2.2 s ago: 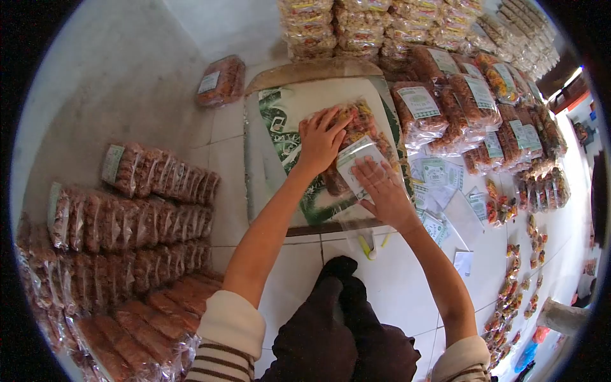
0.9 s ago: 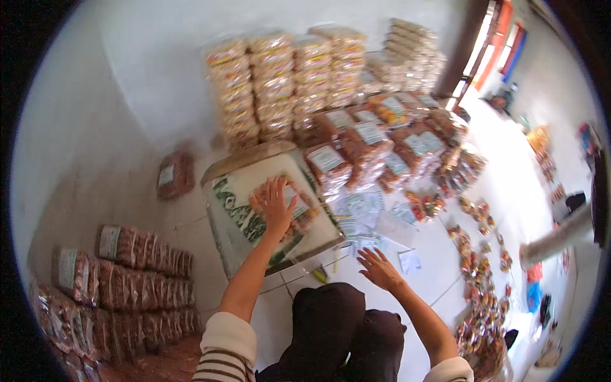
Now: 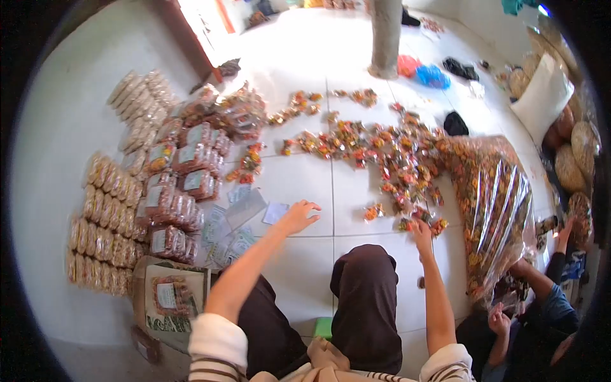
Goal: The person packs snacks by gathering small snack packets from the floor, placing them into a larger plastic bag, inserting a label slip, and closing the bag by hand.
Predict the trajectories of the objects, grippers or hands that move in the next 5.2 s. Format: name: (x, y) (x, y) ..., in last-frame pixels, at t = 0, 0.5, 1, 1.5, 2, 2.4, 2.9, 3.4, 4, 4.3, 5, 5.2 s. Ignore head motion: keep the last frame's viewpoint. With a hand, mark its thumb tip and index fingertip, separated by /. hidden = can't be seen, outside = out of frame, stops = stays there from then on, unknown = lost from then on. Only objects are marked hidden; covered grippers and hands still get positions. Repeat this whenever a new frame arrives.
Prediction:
heap of small colorful snack packets: (382, 158) (392, 170) (359, 174) (349, 172) (324, 178) (314, 176) (322, 174) (315, 168) stops
handful of small snack packets: hidden hidden hidden hidden hidden hidden hidden hidden hidden (309, 200) (278, 178) (253, 162)
left hand: (318, 218)/(318, 209) (383, 168)/(384, 154) (342, 151)/(342, 141) (336, 143)/(329, 139) (257, 154)/(247, 151) (294, 154)/(282, 150) (313, 187)/(300, 169) (288, 167)/(285, 164) (273, 180)/(272, 178) (297, 200)/(294, 197) (276, 185)/(275, 178) (247, 181)/(241, 172)
right hand: (411, 225)/(416, 221) (426, 195)/(438, 195) (385, 151)/(386, 148) (360, 139)/(367, 133) (338, 121)/(341, 113) (293, 148)/(297, 141) (339, 167)/(345, 156) (337, 150)/(336, 150) (297, 169)/(300, 168) (312, 200)/(320, 195) (271, 175)/(278, 172) (247, 163)/(256, 157)

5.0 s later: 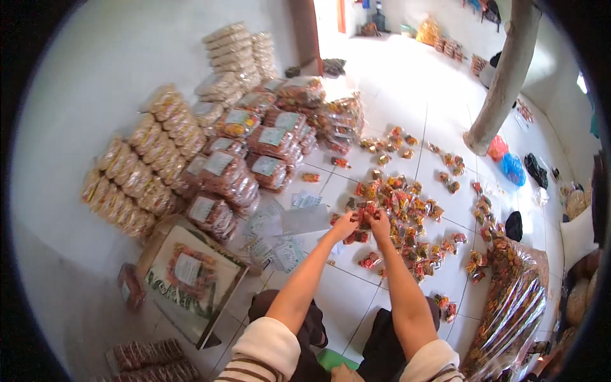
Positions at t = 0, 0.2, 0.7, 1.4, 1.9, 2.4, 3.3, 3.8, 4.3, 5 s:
large clear labeled bag of snacks: (191, 268) (191, 268) (191, 268) (191, 268) (191, 268) (191, 268) (171, 270) (184, 282) (188, 285) (189, 289)
handful of small snack packets: (366, 216) (363, 197) (376, 195) (241, 258) (244, 290) (243, 291) hidden hidden hidden hidden
left hand: (359, 221)/(360, 212) (348, 213)/(344, 199) (335, 223)/(332, 221) (243, 260)/(240, 254) (217, 288)/(205, 279) (226, 308)/(214, 308) (136, 272)/(145, 281) (143, 286)/(148, 282) (181, 300)/(171, 285) (183, 302)/(169, 285)
right hand: (364, 212)/(371, 211) (359, 197)/(367, 193) (371, 195)/(385, 188) (245, 271)/(246, 261) (238, 283)/(241, 279) (241, 288)/(247, 285) (174, 265)/(178, 261) (159, 255)/(161, 255) (136, 266)/(138, 260) (142, 287)/(150, 280)

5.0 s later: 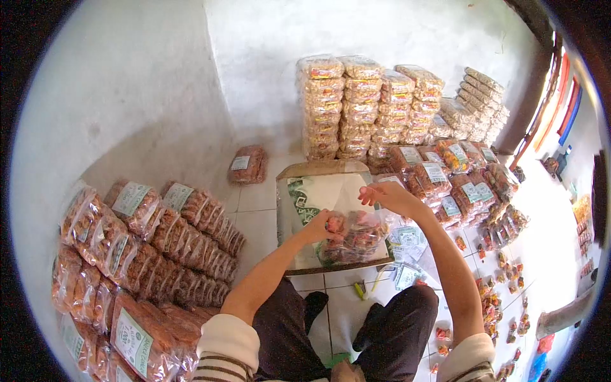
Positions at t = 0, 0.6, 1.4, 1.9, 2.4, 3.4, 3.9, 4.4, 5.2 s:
left hand: (340, 239)/(340, 215) (340, 241)/(332, 214) (367, 230)/(367, 214) (374, 208)/(367, 193) (349, 221)/(342, 205) (366, 215)/(361, 210) (363, 203)/(359, 202) (368, 208)/(366, 206) (371, 194)/(363, 197)
right hand: (361, 202)/(366, 204) (388, 246)/(398, 218) (371, 236)/(376, 222) (374, 218)/(375, 212) (373, 208)/(373, 206) (372, 211)/(375, 202) (371, 214)/(378, 206) (377, 203)/(381, 203) (380, 198)/(384, 206)

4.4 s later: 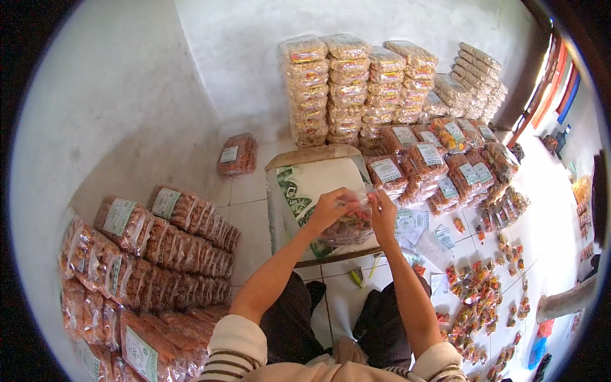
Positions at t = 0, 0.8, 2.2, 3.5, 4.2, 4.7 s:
large clear labeled bag of snacks: (348, 226) (356, 225) (352, 223) (356, 214) (356, 217) (346, 215)
left hand: (357, 204)/(355, 201) (359, 190)/(352, 193) (353, 186)/(349, 194) (350, 180)/(347, 179) (350, 173)/(342, 181) (335, 167)/(333, 174)
right hand: (367, 198)/(371, 197) (370, 191)/(375, 200) (375, 186)/(373, 193) (369, 192)/(373, 194) (356, 196)/(359, 192) (352, 192)/(355, 189)

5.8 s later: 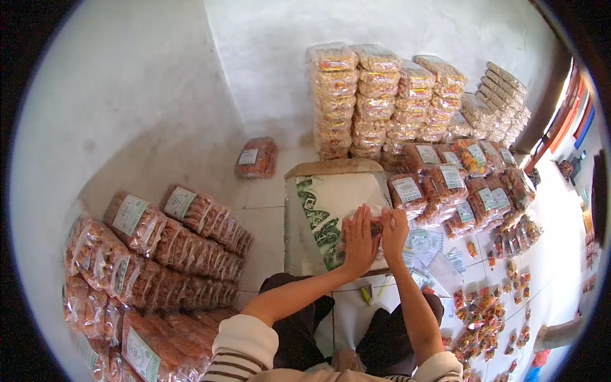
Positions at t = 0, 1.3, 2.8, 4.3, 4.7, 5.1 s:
large clear labeled bag of snacks: (372, 234) (372, 229) (372, 225) (382, 214) (381, 225) (386, 215)
left hand: (378, 234)/(367, 210) (372, 207)/(367, 203) (371, 203)/(365, 201) (381, 206)/(374, 202) (382, 212)/(377, 197) (384, 205)/(382, 194)
right hand: (385, 211)/(386, 217) (387, 202)/(389, 200) (385, 198)/(386, 195) (392, 200)/(394, 199) (393, 192)/(393, 198) (387, 194)/(391, 199)

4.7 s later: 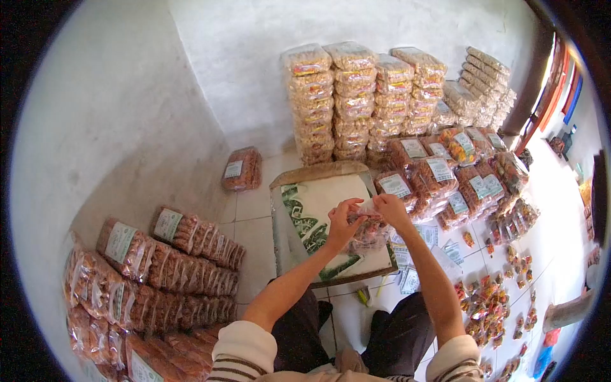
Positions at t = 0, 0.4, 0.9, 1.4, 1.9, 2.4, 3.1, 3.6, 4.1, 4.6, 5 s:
left hand: (367, 216)/(360, 202) (367, 209)/(365, 199) (367, 219)/(369, 212) (366, 218)/(366, 214) (364, 219)/(367, 211) (372, 221)/(365, 213) (370, 219)/(366, 203) (374, 222)/(372, 209) (372, 223)/(372, 216) (367, 218)/(367, 207) (370, 232)/(374, 218)
right hand: (377, 194)/(378, 200) (371, 197)/(376, 201) (366, 213)/(378, 214) (377, 223)/(377, 211) (382, 221)/(378, 211) (380, 220)/(377, 212) (374, 209)/(374, 210) (378, 209)/(377, 210) (384, 217)/(387, 213) (376, 211)/(376, 208) (379, 223)/(379, 218)

